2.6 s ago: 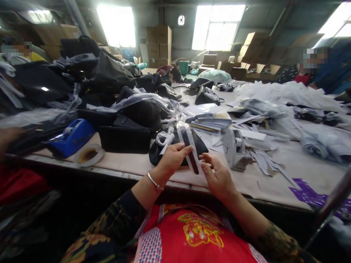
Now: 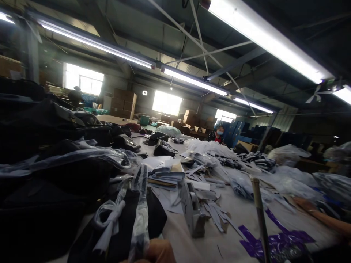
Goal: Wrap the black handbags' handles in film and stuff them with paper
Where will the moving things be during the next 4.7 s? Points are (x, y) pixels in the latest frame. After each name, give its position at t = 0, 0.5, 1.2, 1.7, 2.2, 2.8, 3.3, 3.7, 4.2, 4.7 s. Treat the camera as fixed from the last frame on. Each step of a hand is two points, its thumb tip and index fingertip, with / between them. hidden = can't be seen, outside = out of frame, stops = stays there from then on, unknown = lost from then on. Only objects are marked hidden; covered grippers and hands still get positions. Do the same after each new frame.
clear film strap sleeve: hidden hidden (147, 226) (149, 225) (134, 220) (139, 220) (144, 224) (146, 228) (134, 233) (135, 225)

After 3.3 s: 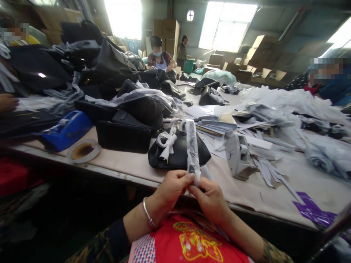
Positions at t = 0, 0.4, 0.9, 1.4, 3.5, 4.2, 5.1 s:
small black handbag: (179, 150) (179, 150) (179, 150) (179, 150) (173, 165) (190, 137) (191, 142)
clear film strap sleeve: (192, 152) (195, 155) (184, 155) (185, 150) (186, 153) (194, 146) (197, 146)
left hand: (196, 176)/(195, 184) (199, 186)/(203, 191) (186, 173)/(182, 182) (190, 179)/(197, 179) (191, 163)/(186, 168) (198, 165)/(195, 170) (199, 163)/(199, 167)
right hand: (189, 185)/(189, 192) (197, 180)/(197, 187) (187, 187)/(188, 193) (190, 169)/(196, 177) (198, 152)/(198, 148) unknown

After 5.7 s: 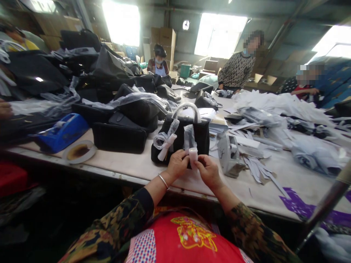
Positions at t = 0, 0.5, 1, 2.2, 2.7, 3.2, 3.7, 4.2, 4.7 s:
small black handbag: (180, 138) (180, 138) (180, 138) (178, 156) (177, 154) (173, 154) (172, 153) (172, 150) (173, 154)
clear film strap sleeve: (189, 140) (189, 143) (189, 145) (195, 154) (194, 153) (190, 152) (189, 155) (184, 152) (178, 158)
left hand: (189, 156)/(190, 161) (188, 162)/(192, 162) (192, 165)/(189, 169) (191, 165)/(192, 164) (190, 170)/(188, 161) unknown
right hand: (196, 161)/(196, 160) (193, 163)/(194, 160) (195, 162)/(192, 161) (194, 156)/(196, 156) (191, 157)/(194, 158) (191, 156)/(194, 154) (190, 158)/(194, 160) (189, 165)/(196, 151) (180, 166)/(178, 163)

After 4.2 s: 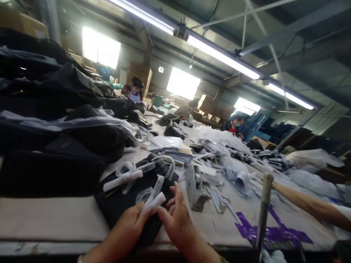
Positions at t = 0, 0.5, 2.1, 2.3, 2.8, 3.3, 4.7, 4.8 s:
small black handbag: (137, 196) (137, 200) (145, 190) (144, 190) (144, 191) (143, 194) (149, 195) (150, 195)
clear film strap sleeve: (152, 192) (144, 202) (152, 195) (151, 197) (151, 198) (150, 194) stops
brown and white paper strip: hidden hidden (226, 195) (229, 198) (222, 208) (220, 214) (183, 249) (182, 249)
left hand: (153, 208)/(157, 212) (150, 211)/(151, 217) (152, 213)/(152, 206) (152, 213)/(151, 211) (151, 215)/(150, 220) (150, 209)/(145, 218) (141, 209)/(141, 215) (141, 210)/(141, 215)
right hand: (156, 210)/(165, 189) (144, 214)/(142, 209) (225, 199)/(225, 199) (225, 193)/(226, 197) (220, 199)/(224, 207) (219, 200)/(218, 192) (176, 225)/(178, 225) (178, 224)/(180, 226)

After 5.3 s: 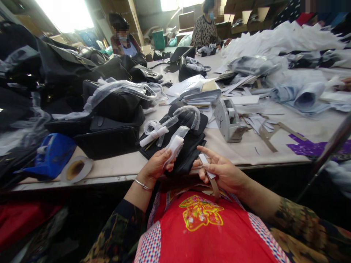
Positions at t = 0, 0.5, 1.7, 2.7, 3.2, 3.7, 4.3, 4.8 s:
small black handbag: (174, 139) (174, 138) (163, 146) (161, 147) (161, 146) (163, 148) stops
clear film strap sleeve: (178, 137) (177, 137) (169, 142) (163, 148) (169, 144) (170, 152) stops
brown and white paper strip: (210, 174) (192, 159) hidden (181, 164) (176, 159) (174, 154) (173, 156) (168, 156)
left hand: (172, 150)/(175, 152) (171, 150)/(175, 152) (172, 152)/(174, 158) (168, 153)/(174, 160) (170, 154)/(175, 158) (179, 162)/(181, 159) (182, 158)/(183, 161) (181, 158)/(181, 162)
right hand: (203, 166)/(197, 151) (192, 162)/(194, 166) unknown

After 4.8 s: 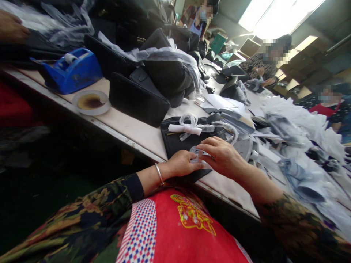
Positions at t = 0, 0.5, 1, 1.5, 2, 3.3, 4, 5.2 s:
right hand: (201, 154)/(195, 150) (203, 152)/(198, 153) (200, 154)/(200, 158) (199, 153)/(199, 158) (197, 156)/(199, 160) (199, 167)/(195, 160) (197, 154)/(200, 159) (198, 161)/(203, 167)

